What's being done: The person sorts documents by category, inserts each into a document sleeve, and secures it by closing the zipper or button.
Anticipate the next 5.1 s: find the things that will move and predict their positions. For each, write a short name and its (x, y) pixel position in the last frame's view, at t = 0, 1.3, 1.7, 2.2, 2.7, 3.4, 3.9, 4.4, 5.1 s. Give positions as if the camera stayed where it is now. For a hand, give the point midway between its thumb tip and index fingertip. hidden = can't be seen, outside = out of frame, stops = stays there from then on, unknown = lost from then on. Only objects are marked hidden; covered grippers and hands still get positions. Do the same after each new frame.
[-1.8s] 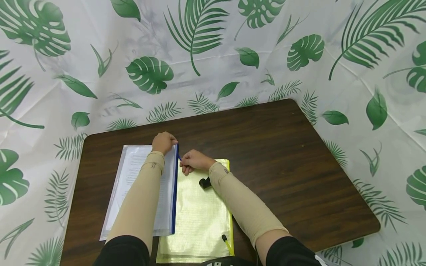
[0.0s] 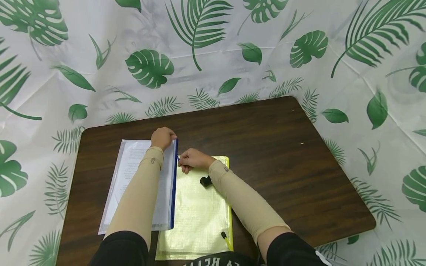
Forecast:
yellow zippered document sleeve: (197, 206) (205, 200) (205, 200) (210, 198) (210, 198) (212, 196) (212, 196) (212, 196) (216, 190)

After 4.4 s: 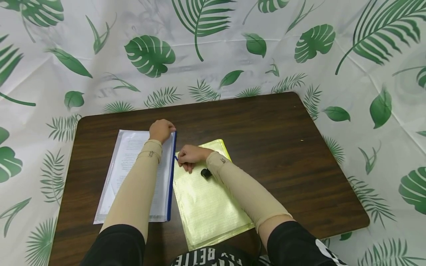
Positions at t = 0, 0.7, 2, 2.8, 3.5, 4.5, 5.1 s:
yellow zippered document sleeve: (210, 191) (214, 185) (216, 185) (217, 183) (220, 180) (221, 180) (225, 179)

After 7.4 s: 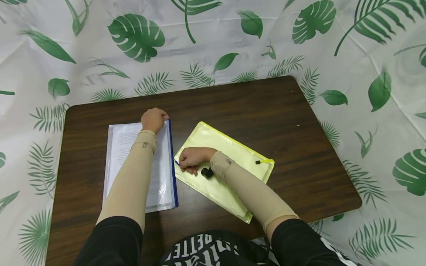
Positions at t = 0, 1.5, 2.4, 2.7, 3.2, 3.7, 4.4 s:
right hand: (186, 169) (187, 173) (187, 173) (187, 175) (187, 175) (187, 175) (189, 179)

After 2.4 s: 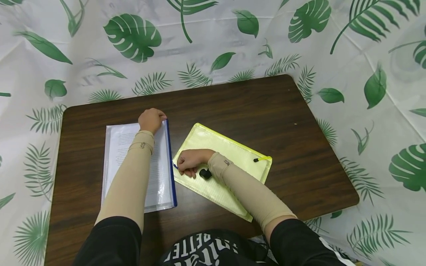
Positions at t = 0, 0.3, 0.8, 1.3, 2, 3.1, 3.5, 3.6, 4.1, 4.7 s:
right hand: (185, 173) (186, 175) (186, 174) (185, 174) (187, 179) (188, 184) (188, 184) (188, 183) (188, 183) (190, 190)

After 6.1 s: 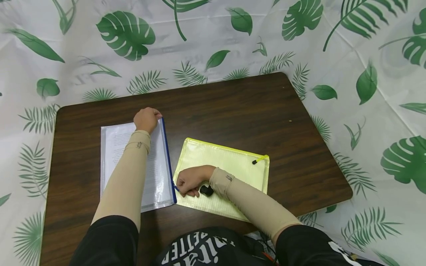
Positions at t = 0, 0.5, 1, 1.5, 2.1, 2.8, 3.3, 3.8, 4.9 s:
yellow zippered document sleeve: (222, 180) (222, 179) (222, 180) (222, 182) (222, 182) (223, 187) (223, 188) (223, 188) hidden
right hand: (186, 195) (186, 194) (186, 194) (189, 199) (188, 199) (191, 207) stops

